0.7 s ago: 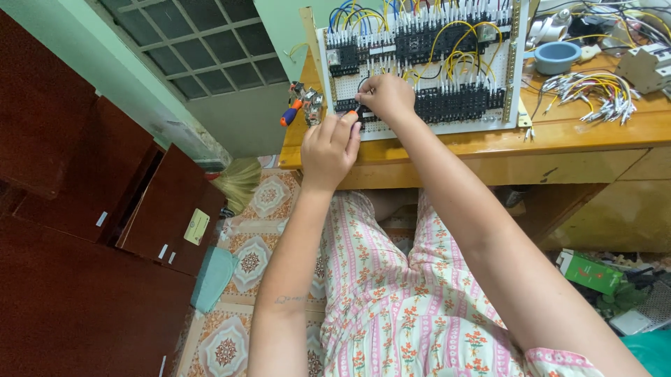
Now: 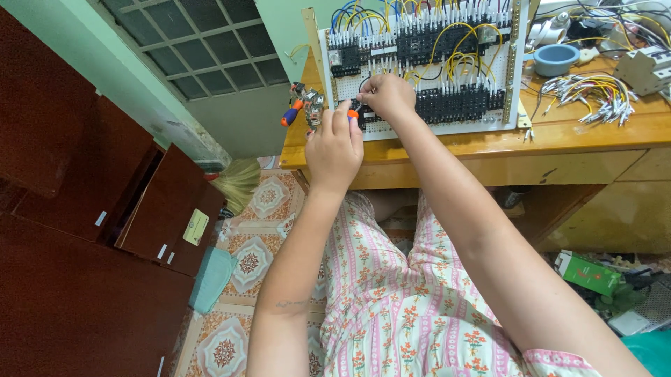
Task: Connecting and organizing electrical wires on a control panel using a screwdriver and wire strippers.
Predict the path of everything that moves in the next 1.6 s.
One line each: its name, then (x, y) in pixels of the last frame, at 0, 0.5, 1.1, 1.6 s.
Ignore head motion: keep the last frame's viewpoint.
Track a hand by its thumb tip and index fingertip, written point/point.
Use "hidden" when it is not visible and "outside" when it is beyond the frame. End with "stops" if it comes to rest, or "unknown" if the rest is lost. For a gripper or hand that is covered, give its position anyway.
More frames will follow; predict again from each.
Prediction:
right hand: (363, 97)/(366, 96) (363, 98)/(365, 96) (375, 77)/(373, 82) (389, 96)/(386, 93)

